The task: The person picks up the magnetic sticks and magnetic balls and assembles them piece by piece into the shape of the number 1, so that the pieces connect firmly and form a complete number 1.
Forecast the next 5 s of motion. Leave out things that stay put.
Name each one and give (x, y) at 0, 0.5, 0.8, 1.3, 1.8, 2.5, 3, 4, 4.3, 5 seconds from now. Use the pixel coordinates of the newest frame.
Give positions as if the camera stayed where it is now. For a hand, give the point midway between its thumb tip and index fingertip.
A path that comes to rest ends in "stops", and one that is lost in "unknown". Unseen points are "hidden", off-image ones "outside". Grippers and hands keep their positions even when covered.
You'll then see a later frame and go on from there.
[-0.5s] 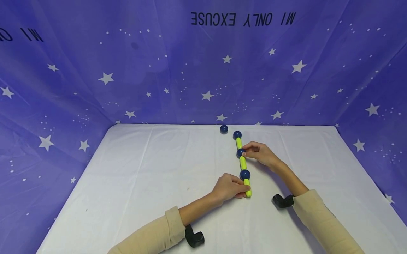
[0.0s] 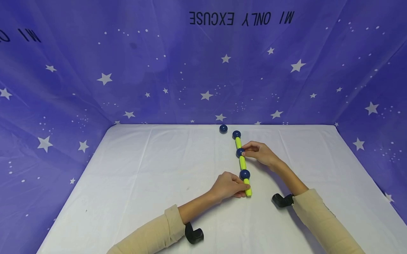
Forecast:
blue magnetic ball: (223, 129) (223, 129) (223, 129) (223, 129) (223, 129) (224, 128) (223, 129) (225, 140) (229, 148) (232, 165)
left hand: (248, 189) (232, 167) (225, 149) (223, 132) (223, 127) (223, 126) (223, 127) (224, 139) (228, 148) (232, 166)

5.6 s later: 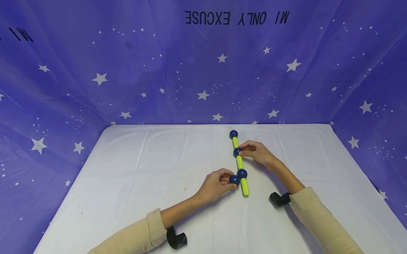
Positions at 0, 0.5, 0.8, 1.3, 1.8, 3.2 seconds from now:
blue magnetic ball: (235, 181) (237, 191) (238, 194) (240, 197) (243, 199) (247, 201)
left hand: (235, 182) (238, 193) (238, 196) (241, 199) (243, 201) (247, 203)
right hand: (239, 151) (239, 150) (244, 152) (248, 174) (245, 187) (244, 182)

